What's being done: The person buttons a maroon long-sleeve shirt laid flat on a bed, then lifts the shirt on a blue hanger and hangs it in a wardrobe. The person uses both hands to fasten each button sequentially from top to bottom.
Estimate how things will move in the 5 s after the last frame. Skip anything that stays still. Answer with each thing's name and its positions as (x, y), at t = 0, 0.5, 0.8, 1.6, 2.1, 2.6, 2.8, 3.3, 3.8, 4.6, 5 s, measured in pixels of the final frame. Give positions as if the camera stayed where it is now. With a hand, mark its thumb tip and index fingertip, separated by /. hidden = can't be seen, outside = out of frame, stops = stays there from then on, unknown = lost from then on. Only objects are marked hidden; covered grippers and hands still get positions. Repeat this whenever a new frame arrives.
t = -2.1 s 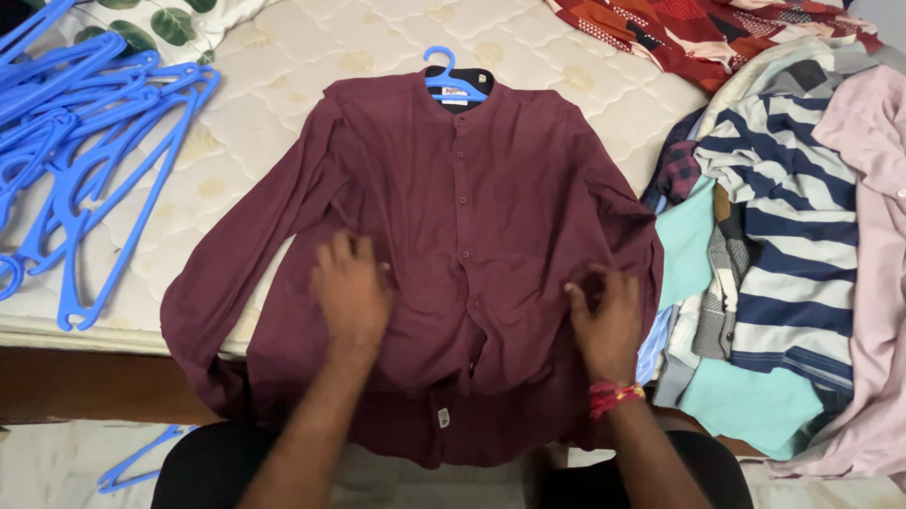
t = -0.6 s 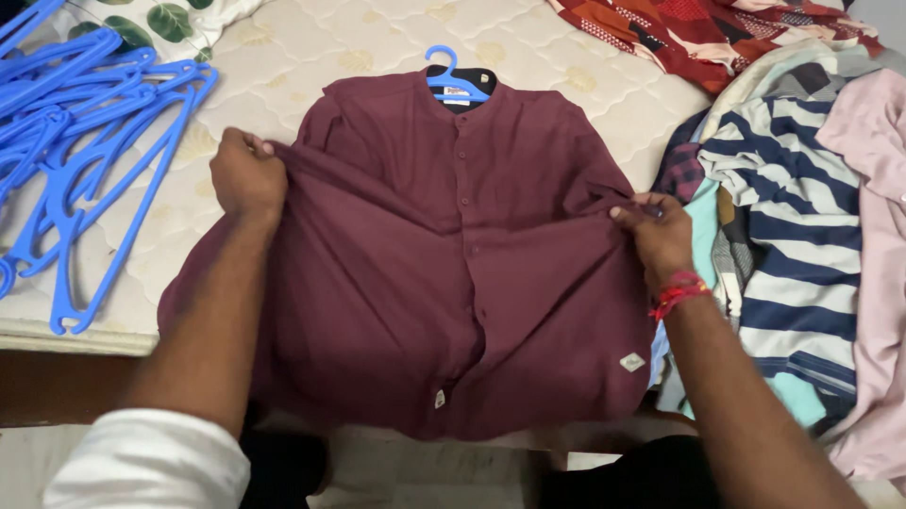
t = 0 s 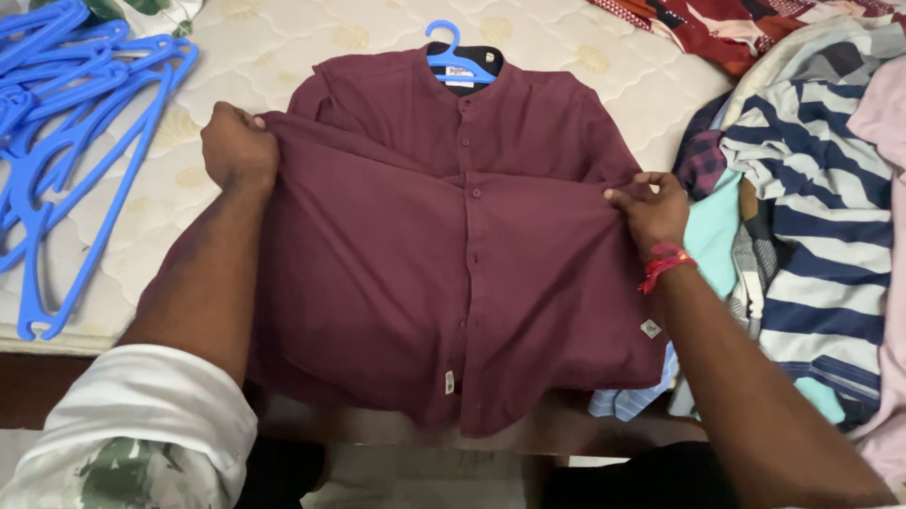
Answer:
maroon long-sleeve shirt: (456, 240) (451, 246) (451, 243) (451, 261) (451, 257) (454, 244) stops
left hand: (254, 121)/(246, 126) (287, 122)/(248, 101) (324, 117)/(281, 86) (450, 265)/(431, 249) (457, 297)/(448, 291) (449, 300)/(456, 280) (453, 301)/(456, 281) (463, 288)/(464, 274) (464, 287)/(462, 272) (462, 286)/(463, 282) (464, 283)/(464, 282)
right hand: (607, 195)/(638, 183) (600, 194)/(644, 189) (600, 198)/(653, 182) (512, 268)/(552, 244) (484, 302)/(509, 281) (475, 304)/(493, 282) (469, 306)/(490, 281) (474, 303)/(488, 280) (481, 290)/(486, 278) stops

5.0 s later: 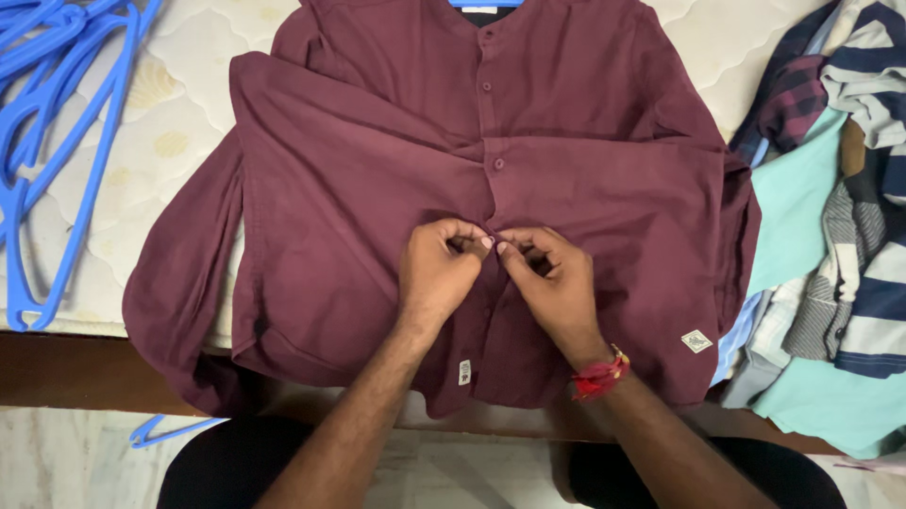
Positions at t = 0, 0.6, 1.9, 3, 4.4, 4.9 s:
left hand: (484, 240)/(483, 237) (494, 241)/(491, 234) (484, 245)/(481, 237) (480, 251)/(475, 243) (482, 308)/(498, 297) (482, 316)/(490, 305)
right hand: (506, 250)/(505, 234) (502, 250)/(502, 242) (510, 251)/(499, 251) (501, 267)/(508, 263) (511, 319)/(523, 294) (500, 323)/(518, 310)

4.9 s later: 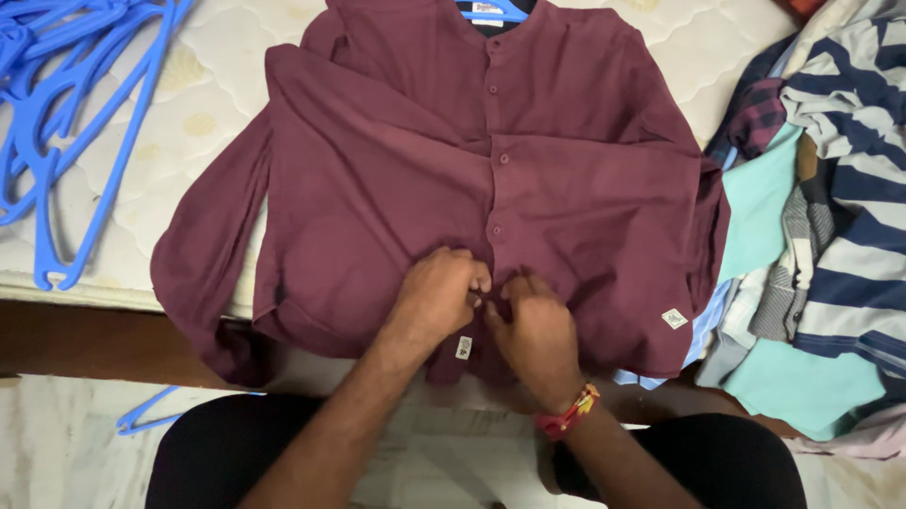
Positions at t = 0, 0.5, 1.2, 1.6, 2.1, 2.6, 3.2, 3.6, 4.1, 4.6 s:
left hand: (474, 301)/(482, 290) (473, 300)/(477, 291) (485, 295)/(494, 286) (492, 300)/(495, 287) (491, 298)/(493, 284) (488, 300)/(493, 286) (490, 289)/(484, 277) stops
right hand: (491, 307)/(509, 295) (497, 301)/(509, 299) (514, 300)/(513, 298) (507, 298)/(502, 292) (517, 295)/(505, 292) (505, 301)/(497, 296) (500, 299)/(505, 292) (507, 300)/(506, 294) stops

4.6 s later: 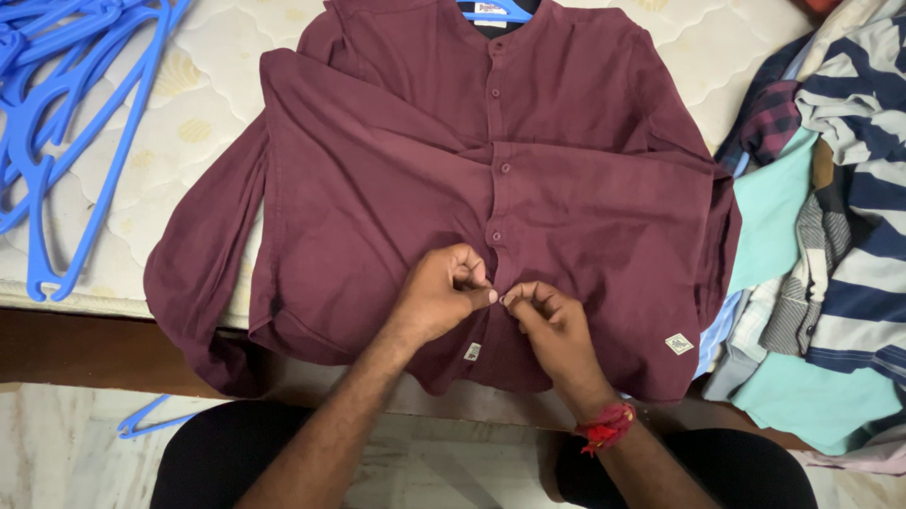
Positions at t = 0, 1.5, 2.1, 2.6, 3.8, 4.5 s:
blue plastic hanger: (494, 9) (494, 9) (494, 9) (494, 9) (497, 0) outside
left hand: (493, 293)/(480, 283) (499, 255)/(484, 252) (495, 221)/(468, 225) (480, 221)/(445, 222) (474, 37)/(443, 35) (390, 19)/outside
right hand: (514, 302)/(505, 302) (519, 276)/(517, 268) (592, 229)/(587, 224) (615, 239)/(608, 228) (619, 19)/(624, 30) (562, 19)/(567, 8)

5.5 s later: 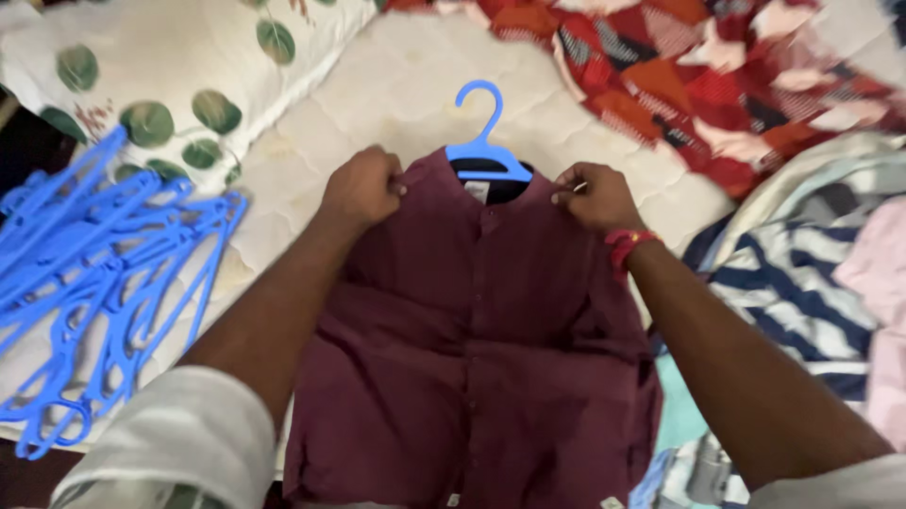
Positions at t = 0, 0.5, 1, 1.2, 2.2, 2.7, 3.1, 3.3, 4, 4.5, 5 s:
maroon long-sleeve shirt: (471, 346) (445, 346) (379, 296) (360, 274) (143, 237) outside outside outside outside hidden hidden
blue plastic hanger: (483, 150) (483, 99) outside outside hidden hidden hidden hidden hidden hidden hidden
left hand: (400, 188)/(395, 177) (319, 151)/(304, 119) outside outside unknown
right hand: (559, 197)/(561, 190) (588, 199)/(590, 150) (621, 38)/(596, 69) outside outside unknown

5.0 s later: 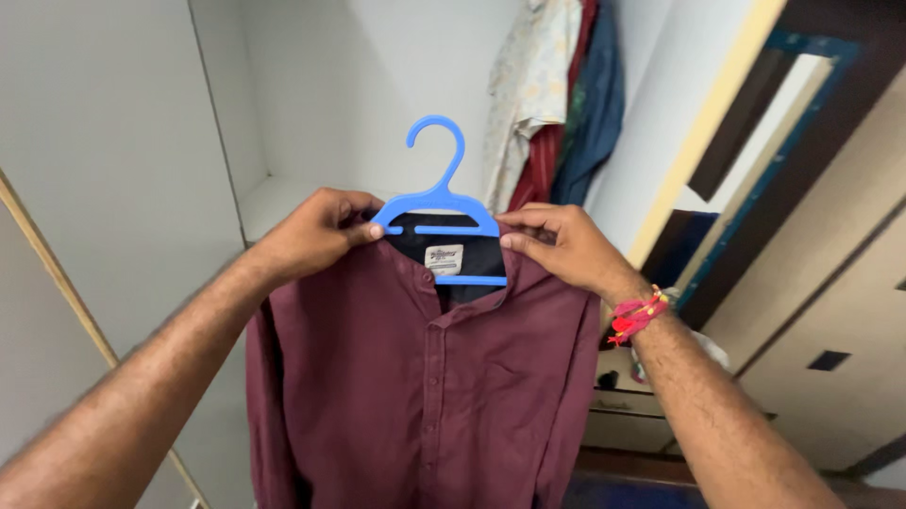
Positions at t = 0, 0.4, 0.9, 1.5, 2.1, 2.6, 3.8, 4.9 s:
maroon long-sleeve shirt: (428, 379) (422, 340) (434, 297) (467, 259) (525, 218) (565, 175) (632, 124) (638, 132)
blue plastic hanger: (437, 199) (437, 176) (451, 141) (490, 95) (566, 52) (615, 7) outside outside
left hand: (381, 228)/(393, 221) (372, 216)/(385, 192) (390, 171)/(398, 157) (431, 120)/(440, 103) (507, 78)/(513, 69) (552, 37)/(561, 14) outside outside
right hand: (506, 242)/(493, 221) (494, 217)/(490, 205) (504, 179)/(506, 168) (538, 134)/(540, 125) (611, 98)/(614, 82) (652, 48)/(657, 16) outside outside

